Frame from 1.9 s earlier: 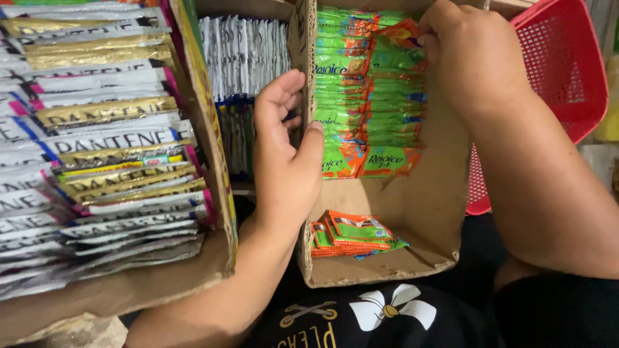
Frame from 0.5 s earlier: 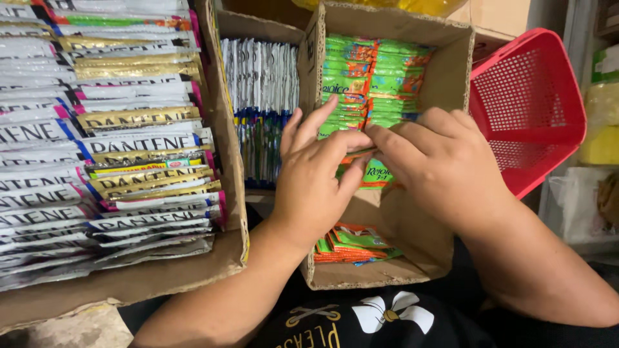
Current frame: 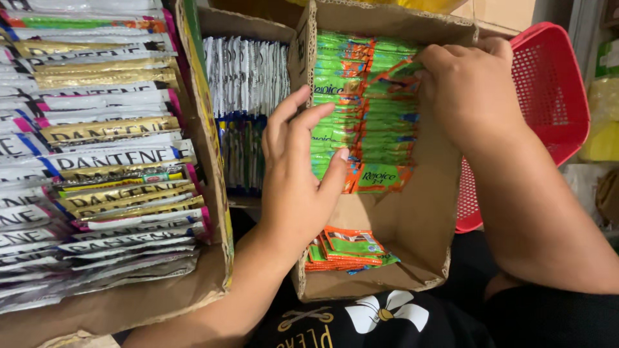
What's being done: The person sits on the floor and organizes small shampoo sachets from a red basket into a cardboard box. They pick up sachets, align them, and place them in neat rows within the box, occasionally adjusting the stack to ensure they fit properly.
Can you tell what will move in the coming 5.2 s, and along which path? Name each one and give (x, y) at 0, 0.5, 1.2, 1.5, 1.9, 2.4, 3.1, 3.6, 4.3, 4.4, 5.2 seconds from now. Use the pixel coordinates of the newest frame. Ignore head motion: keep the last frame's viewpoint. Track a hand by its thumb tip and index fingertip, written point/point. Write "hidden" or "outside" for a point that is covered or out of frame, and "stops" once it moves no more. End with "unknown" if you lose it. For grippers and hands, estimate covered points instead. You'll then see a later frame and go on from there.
green and orange Rejoice sachet: (392, 73) (390, 82) (383, 85) (392, 84) stops
green and orange Rejoice sachet: hidden hidden hidden hidden hidden (353, 256) (395, 187) (387, 191) (382, 188) (385, 183) (386, 183)
bunch of green and orange sachets: (343, 249) (343, 249) (343, 249) (343, 249) (331, 255) stops
left hand: (342, 151)/(326, 107) (341, 148)/(326, 107) (340, 148)/(324, 113) (339, 145)/(324, 115) (331, 144)/(319, 111) (331, 146)/(319, 112) (361, 172)/(358, 167) (376, 204)/(359, 191) (330, 162)/(359, 122) (337, 156)/(359, 122) (336, 153)/(354, 127)
right hand: (432, 70)/(433, 72) (420, 75)/(418, 74) (413, 118)/(411, 97) (377, 235)/(375, 210) (355, 273)/(332, 233) (366, 264)/(366, 254) (415, 197)/(424, 171) (400, 203)/(406, 183) (409, 188)/(407, 181) (411, 187)/(407, 175) (398, 193)/(406, 178)

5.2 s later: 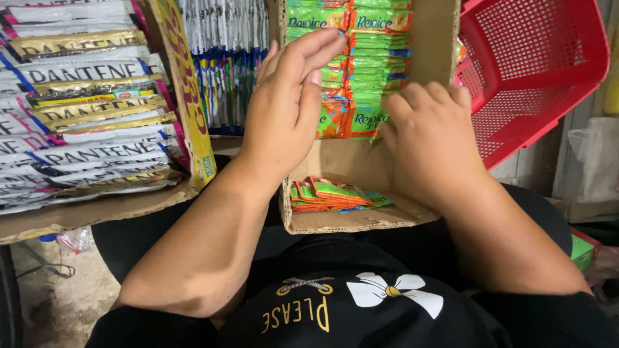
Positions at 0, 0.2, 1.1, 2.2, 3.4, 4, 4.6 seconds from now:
green and orange Rejoice sachet: hidden hidden (325, 201) (323, 191) (314, 152) (309, 132) (322, 151)
left hand: (314, 74)/(328, 38) (307, 86)/(331, 34) (312, 78)/(332, 40) (329, 81)/(335, 44) (256, 44)/(288, 22) (258, 40)/(290, 17) (259, 40)/(291, 16)
right hand: (386, 129)/(392, 111) (352, 211)/(345, 171) (357, 216)/(347, 211) (361, 207)/(326, 193) (331, 160)/(316, 120) (313, 124)/(306, 108) (345, 160)/(333, 141)

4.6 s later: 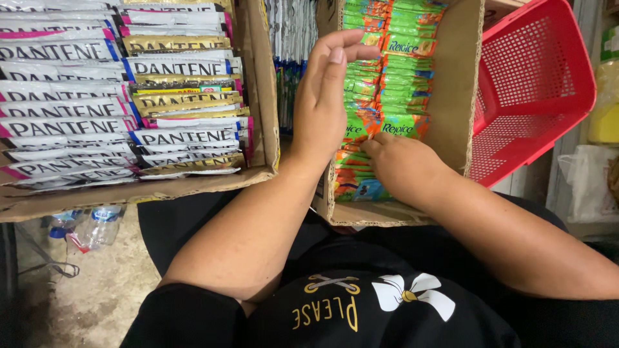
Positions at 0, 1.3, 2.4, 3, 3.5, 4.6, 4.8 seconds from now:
green and orange Rejoice sachet: (356, 155) (434, 147) (563, 105) (486, 111) (465, 133) (451, 136) (449, 137)
left hand: (336, 51)/(358, 33) (337, 55)/(361, 42) (415, 134)/(421, 114) (397, 105)/(400, 73) (396, 105)/(400, 74) (395, 108)/(400, 76) (399, 107)/(407, 71)
right hand: (377, 163)/(366, 146) (417, 144)/(415, 126) (431, 143)/(441, 133) (426, 148)/(419, 131) (418, 162)/(415, 136) (414, 170)/(405, 153) (406, 185)/(396, 174)

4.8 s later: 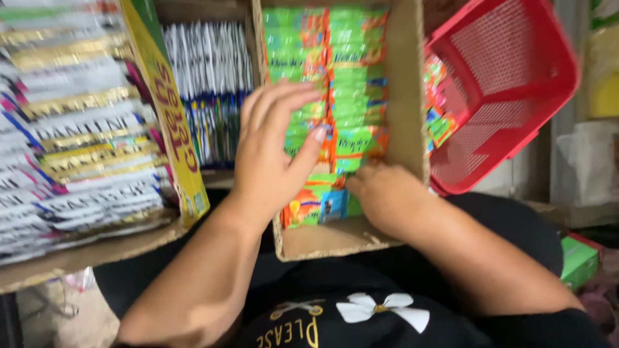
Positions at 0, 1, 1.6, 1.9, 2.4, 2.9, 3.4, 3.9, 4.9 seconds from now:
green and orange Rejoice sachet: (350, 166) (366, 161) (358, 157) (355, 163) (348, 178) (348, 178) (348, 178) (348, 178) hidden
green and blue Rejoice sachet: (340, 205) (340, 205) (340, 205) (340, 205) (342, 207) (356, 158) (362, 158) (345, 167) (357, 156)
right hand: (365, 198)/(355, 188) (368, 193)/(356, 167) (362, 190)/(352, 162) (357, 196)/(353, 172) (366, 195)/(357, 187) (374, 178)/(373, 157) (379, 158)/(373, 145) (363, 175)/(347, 159) (371, 188)/(366, 180)

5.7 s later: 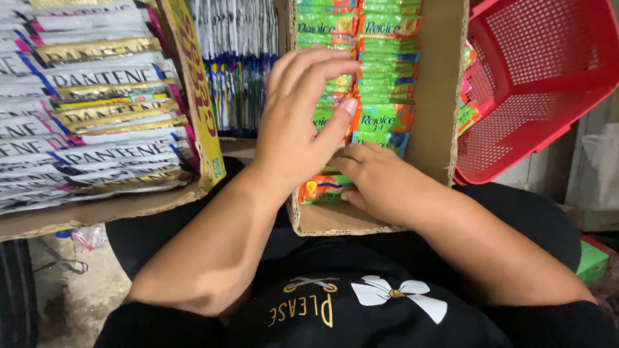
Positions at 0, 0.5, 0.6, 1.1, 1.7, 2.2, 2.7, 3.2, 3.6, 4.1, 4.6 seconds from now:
bunch of green and orange sachets: (324, 187) (342, 187) (362, 168) (378, 122) (368, 184) (361, 186) stops
green sachet with orange edge and blue stripe: hidden hidden hidden hidden hidden hidden hidden hidden hidden (360, 180) (324, 164)
left hand: (349, 104)/(352, 68) (343, 103)/(346, 72) (348, 106)/(355, 70) (363, 133)/(353, 103) (315, 79)/(303, 36) (308, 75)/(299, 36) (296, 61)/(274, 19) stops
right hand: (347, 197)/(330, 162) (367, 189)/(351, 169) (379, 168)/(379, 134) (386, 150)/(395, 95) (387, 190)/(372, 172) (385, 166)/(371, 154) (343, 160)/(328, 149) (318, 139)/(315, 125) (322, 158)/(323, 144) (369, 186)/(368, 160) (344, 163)/(340, 150)

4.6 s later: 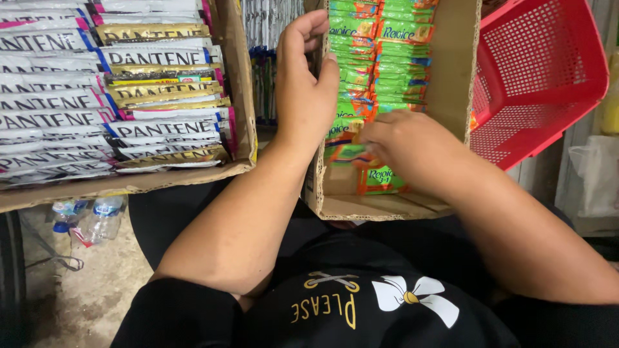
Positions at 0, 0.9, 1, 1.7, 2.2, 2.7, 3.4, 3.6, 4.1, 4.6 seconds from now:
green sachet with orange edge and blue stripe: (352, 156) (340, 147) (337, 140) (342, 129) (343, 139) (344, 135) (344, 135) hidden hidden hidden
green and orange Rejoice sachet: hidden hidden hidden hidden hidden (381, 173) (356, 159) (346, 146) (338, 146) (341, 136)
right hand: (371, 155)/(367, 143) (353, 187)/(334, 169) (354, 170)/(337, 156) (355, 156)/(333, 135) (367, 157)/(351, 139) (400, 182)/(394, 155) (378, 151)/(376, 138) (355, 139)/(348, 132) (352, 158)/(344, 137) (364, 169)/(329, 147)

